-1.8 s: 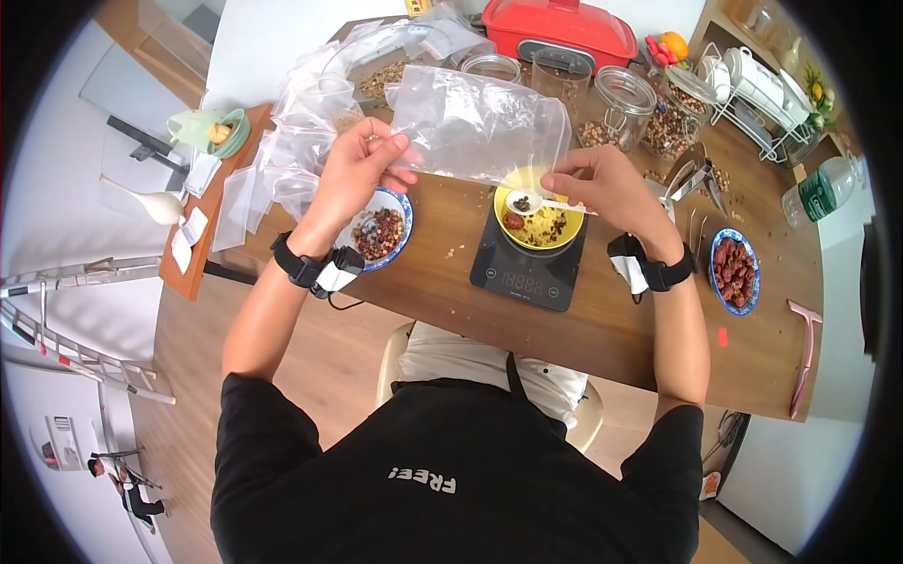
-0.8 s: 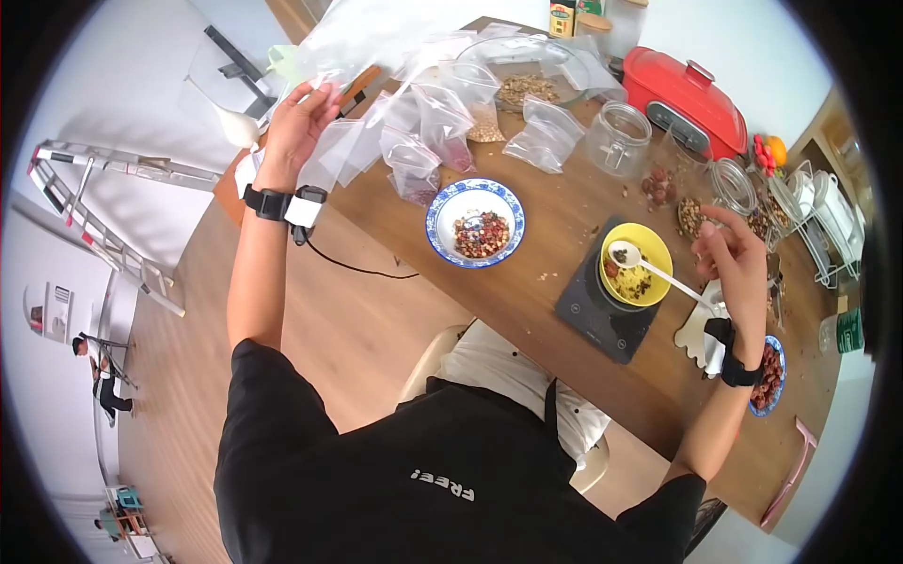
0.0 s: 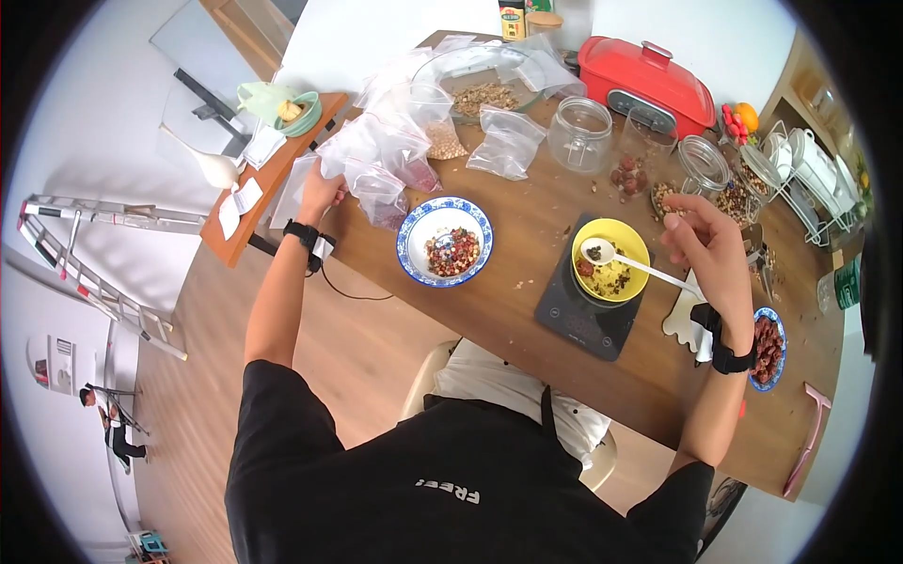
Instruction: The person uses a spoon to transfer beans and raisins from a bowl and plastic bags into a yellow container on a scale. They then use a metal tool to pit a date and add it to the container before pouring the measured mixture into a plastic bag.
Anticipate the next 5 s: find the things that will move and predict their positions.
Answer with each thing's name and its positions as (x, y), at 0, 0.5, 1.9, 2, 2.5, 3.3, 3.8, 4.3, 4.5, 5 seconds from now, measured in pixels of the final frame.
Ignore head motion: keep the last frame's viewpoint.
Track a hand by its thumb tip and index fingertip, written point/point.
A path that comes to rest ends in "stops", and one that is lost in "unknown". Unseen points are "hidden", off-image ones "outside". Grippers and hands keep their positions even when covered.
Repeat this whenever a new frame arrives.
empty clear zip bag: (506, 142) (506, 142) (506, 142) (506, 142) (506, 142) (536, 144) (614, 206) (636, 167) stops
left hand: (342, 176)/(314, 160) (356, 148)/(357, 132) (304, 114)/(307, 125) (316, 97)/(321, 111) (515, 136)/(528, 116) (535, 137)/(526, 126) (612, 207)/(625, 163) (577, 189)/(594, 204) (588, 218)/(605, 221) (594, 221)/(603, 227)
right hand: (670, 220)/(666, 205) (671, 223)/(667, 207) (680, 248)/(675, 218) (681, 254)/(677, 221) (719, 283)/(724, 239) (688, 253)/(700, 210) (646, 242)/(658, 239) (668, 222)/(675, 221) (673, 218)/(676, 219) (678, 213)/(679, 214)

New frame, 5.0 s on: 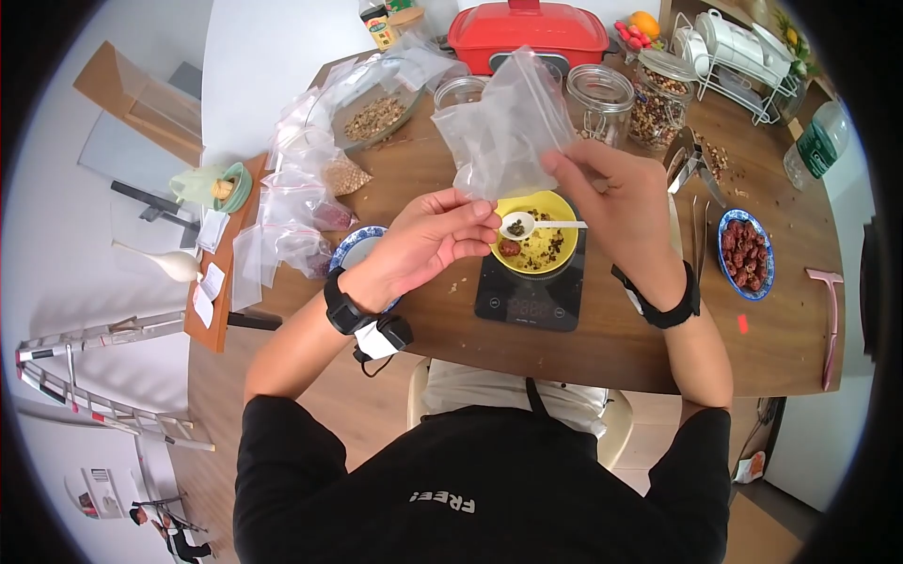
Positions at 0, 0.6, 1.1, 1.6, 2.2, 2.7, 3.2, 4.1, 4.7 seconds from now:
empty clear zip bag: (505, 127) (485, 151) (474, 187) (492, 181) (500, 172) (498, 160) (495, 155) (480, 279) (523, 361)
left hand: (476, 205)/(492, 205) (420, 184)/(440, 166) (406, 178)/(416, 174) (436, 168)/(438, 149) (446, 176)/(445, 137) (431, 128)/(434, 129) (431, 131)/(434, 135) (438, 182)/(448, 179) (476, 393)/(515, 353)
right hand: (555, 158)/(561, 158) (547, 190)/(551, 190) (531, 195)/(538, 201) (554, 135)/(565, 197) (553, 150)/(570, 192) (560, 137)/(565, 186) (532, 196)/(533, 206) (525, 198)/(527, 202) (552, 287)/(564, 265)

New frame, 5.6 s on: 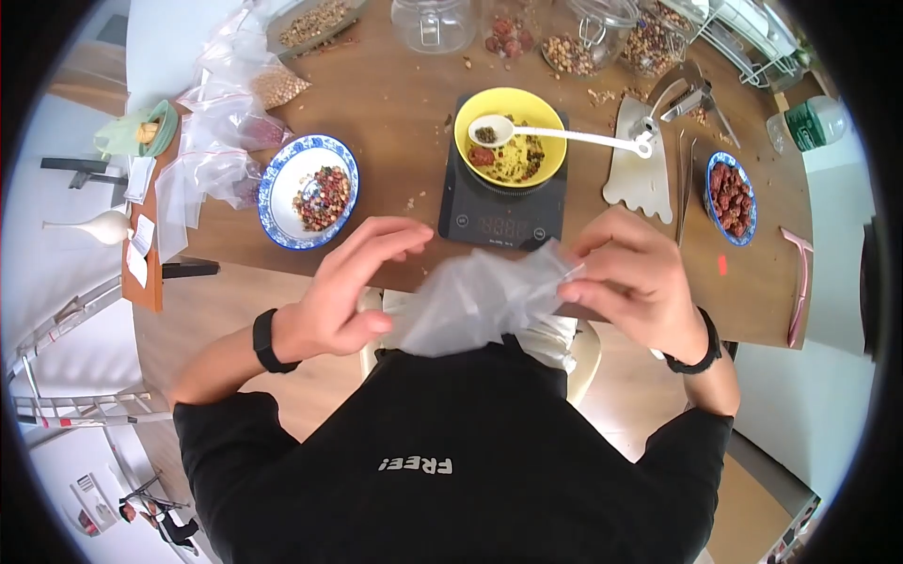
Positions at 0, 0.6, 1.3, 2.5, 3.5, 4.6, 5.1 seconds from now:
empty clear zip bag: (483, 299) (478, 253) (436, 104) (179, 165) (197, 141) hidden hidden
zip bag of bright red beans: (240, 124) (240, 124) (240, 124) (240, 124) (240, 124) (247, 87) (315, 60)
zip bag of beige grains: (268, 78) (268, 78) (268, 78) (268, 78) (268, 78) (276, 59) (345, 31)
left hand: (418, 323)/(425, 233) (378, 227)/(385, 226) (310, 106)/(347, 102) (171, 154)/(179, 161) (234, 136)/(224, 112) (232, 58)/(235, 50) (298, 20)/(300, 5)
right hand: (561, 299)/(568, 286) (559, 217)/(562, 220) (526, 108)/(512, 111) (536, 134)/(516, 120) (514, 144)/(498, 135) (607, 38)/(580, 16) (608, 37)/(582, 12)

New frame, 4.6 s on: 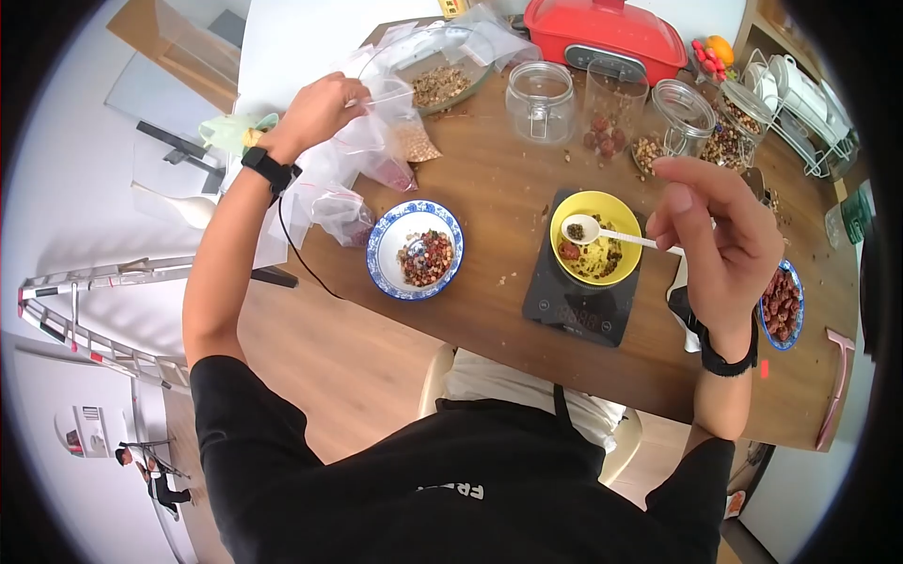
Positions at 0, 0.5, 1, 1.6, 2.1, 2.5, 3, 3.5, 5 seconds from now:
zip bag of dark red beans: (340, 216) (340, 216) (340, 216) (364, 180) (385, 169) (385, 169) (385, 169) (385, 169) (647, 157)
zip bag of bright red beans: (375, 144) (445, 138) (432, 133) stops
zip bag of beige grains: (404, 124) (473, 115) (460, 103) stops
blue and white bowl of mixed beans: (415, 250) (415, 250) (415, 250) (415, 250) (415, 250) (415, 250) (447, 249) (449, 241) (449, 241)
left hand: (362, 110)/(364, 102) (426, 93)/(427, 77) (311, 172)/(313, 150) (340, 174)/(340, 168) (357, 166)/(345, 152) (376, 232)/(386, 237) (409, 223)/(415, 227) (328, 176)/(320, 150) (597, 115)/(654, 142)
right hand: (675, 188)/(658, 169) (676, 186)/(660, 162) (678, 179)/(661, 150) (671, 185)/(651, 158) (680, 180)/(660, 152) (681, 180)/(662, 151) (676, 168)/(653, 138) (689, 152)/(661, 117) (708, 171)/(708, 150)

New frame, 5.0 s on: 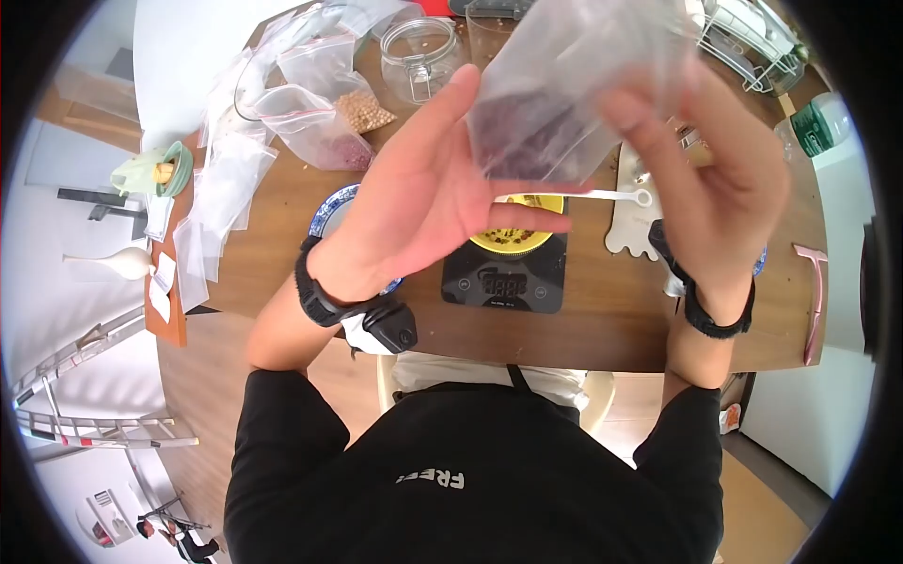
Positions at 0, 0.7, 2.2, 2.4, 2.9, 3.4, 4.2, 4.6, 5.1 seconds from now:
zip bag of dark red beans: (557, 99) (503, 201) hidden (417, 219) (458, 227) (446, 224) (264, 258) (265, 215) (294, 194)
left hand: (464, 67)/(552, 83) (474, 205)/(496, 168) unknown
right hand: (627, 107)/(625, 81) (557, 210)/(559, 204) (542, 174)/(534, 164) (549, 176)/(540, 158) (517, 245)/(526, 242) (487, 232)/(490, 232) (519, 183)/(511, 157) (511, 181)/(505, 154) (520, 181)/(518, 162)

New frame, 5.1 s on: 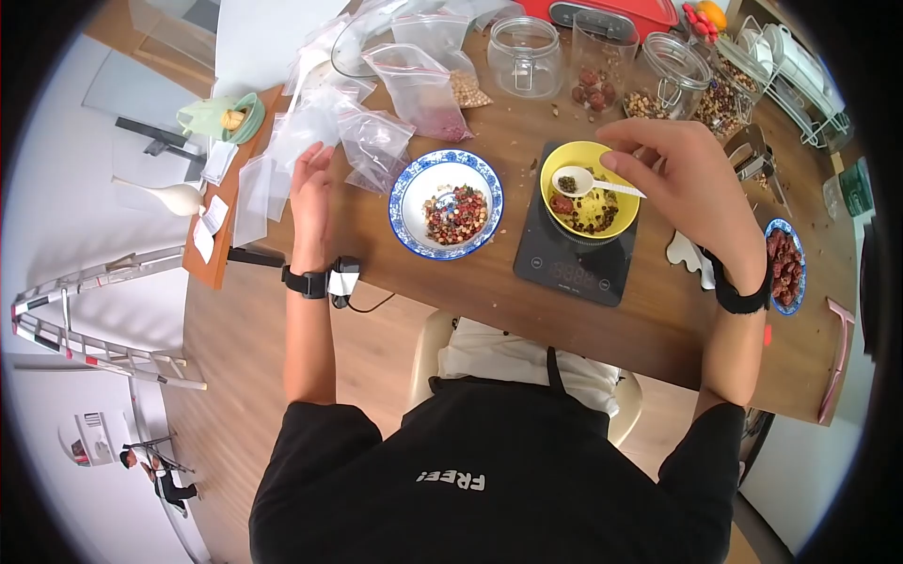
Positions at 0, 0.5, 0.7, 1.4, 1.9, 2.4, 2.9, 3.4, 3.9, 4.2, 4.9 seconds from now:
zip bag of bright red beans: (420, 92) (425, 91) (437, 53) (583, 185) (494, 257) (485, 238) (487, 267) (493, 241) (482, 252) (480, 259) (494, 252)
left hand: (327, 175)/(321, 143) (396, 89)/(397, 72) (376, 39)/(376, 33) (464, 225)/(438, 138) (466, 274)/(492, 230) (426, 249)/(487, 219) (461, 250)/(491, 224) (467, 242)/(492, 213) (434, 249)/(461, 223) (431, 250)/(461, 227) (443, 252)/(473, 223)
right hand: (614, 160)/(612, 146) (625, 158)/(622, 139) (640, 140)/(639, 122) (653, 229)/(654, 252) (607, 292)/(592, 296) (579, 270)/(590, 270) (555, 287)/(569, 280) (571, 252)/(579, 246) (616, 183)/(618, 178) (619, 182)/(625, 175) (636, 176)/(634, 168)

